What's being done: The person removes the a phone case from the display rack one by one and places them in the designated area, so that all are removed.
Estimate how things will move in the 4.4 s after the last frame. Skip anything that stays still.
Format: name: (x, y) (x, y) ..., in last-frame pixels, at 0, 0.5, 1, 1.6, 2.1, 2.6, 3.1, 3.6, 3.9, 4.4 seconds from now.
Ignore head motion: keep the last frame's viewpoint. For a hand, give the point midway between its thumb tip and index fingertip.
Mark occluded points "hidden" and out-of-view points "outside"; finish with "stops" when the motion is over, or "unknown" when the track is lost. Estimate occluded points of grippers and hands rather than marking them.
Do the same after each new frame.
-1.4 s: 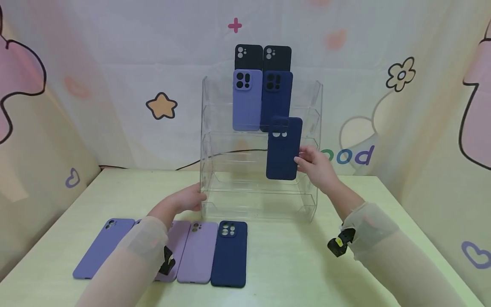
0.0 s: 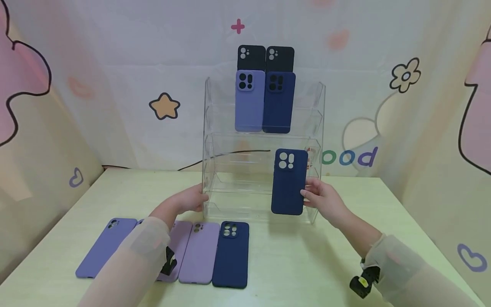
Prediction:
navy blue phone case: (289, 182) (288, 197) (288, 213) (283, 236) (278, 246) (277, 253) (274, 252) (273, 253) (270, 253) (268, 255)
right hand: (299, 184) (299, 197) (299, 212) (294, 231) (290, 241) (288, 247) (285, 241) (283, 240) (280, 238) (278, 238)

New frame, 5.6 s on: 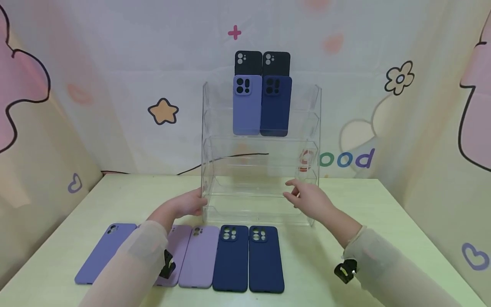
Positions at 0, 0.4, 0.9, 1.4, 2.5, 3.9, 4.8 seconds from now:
navy blue phone case: (276, 106) (276, 106) (276, 106) (276, 106) (277, 105) (287, 120) (285, 139)
right hand: (284, 188) (287, 154) (290, 129) (294, 118) (286, 115) (295, 130) (293, 145)

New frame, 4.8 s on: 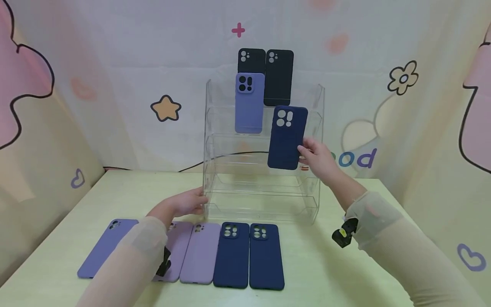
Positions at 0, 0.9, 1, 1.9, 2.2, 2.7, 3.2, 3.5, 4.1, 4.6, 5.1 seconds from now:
navy blue phone case: (288, 137) (289, 156) (289, 158) (287, 178) (286, 185) (290, 195) (293, 210) (296, 217) (305, 223) (312, 233) (307, 241)
right hand: (295, 144) (298, 161) (298, 162) (297, 180) (295, 186) (299, 196) (302, 208) (306, 214) (314, 219) (319, 229) (316, 238)

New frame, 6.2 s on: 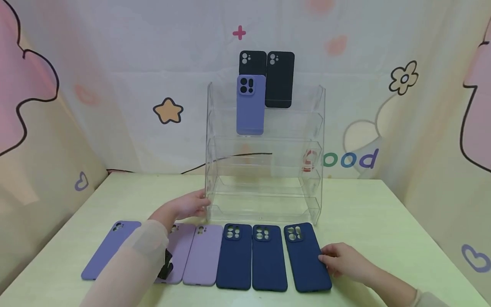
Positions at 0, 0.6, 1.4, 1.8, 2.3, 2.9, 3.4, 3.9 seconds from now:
right hand: (316, 252) (313, 249) (311, 249) (309, 247) (292, 192) (283, 145) (278, 121) (270, 114)

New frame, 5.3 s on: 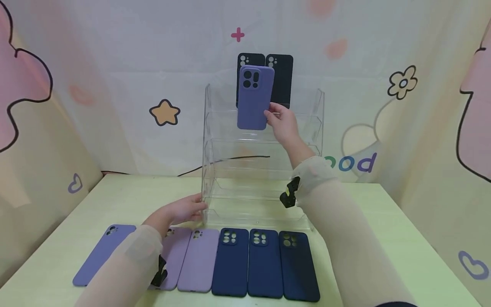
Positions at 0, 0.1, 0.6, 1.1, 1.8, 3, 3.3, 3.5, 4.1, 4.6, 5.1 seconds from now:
lavender purple phone case: (255, 98) (256, 98) (258, 113) (258, 132) (267, 153) (279, 184) (282, 192) (286, 196) (298, 209) (312, 217) (324, 228)
right hand: (266, 112) (267, 113) (269, 126) (270, 142) (279, 161) (290, 189) (293, 196) (296, 199) (308, 209) (321, 217) (332, 229)

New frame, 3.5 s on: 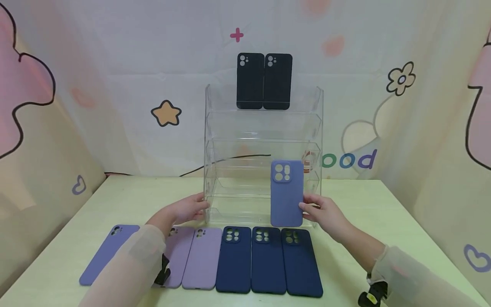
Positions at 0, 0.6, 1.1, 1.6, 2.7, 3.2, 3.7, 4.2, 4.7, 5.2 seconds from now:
lavender purple phone case: (287, 194) (299, 205) (313, 213) (325, 224) (340, 261) (336, 262) (335, 262) stops
right hand: (297, 196) (309, 206) (322, 214) (334, 225) (349, 258) (343, 255) (342, 253) (341, 253) (339, 253) (323, 217)

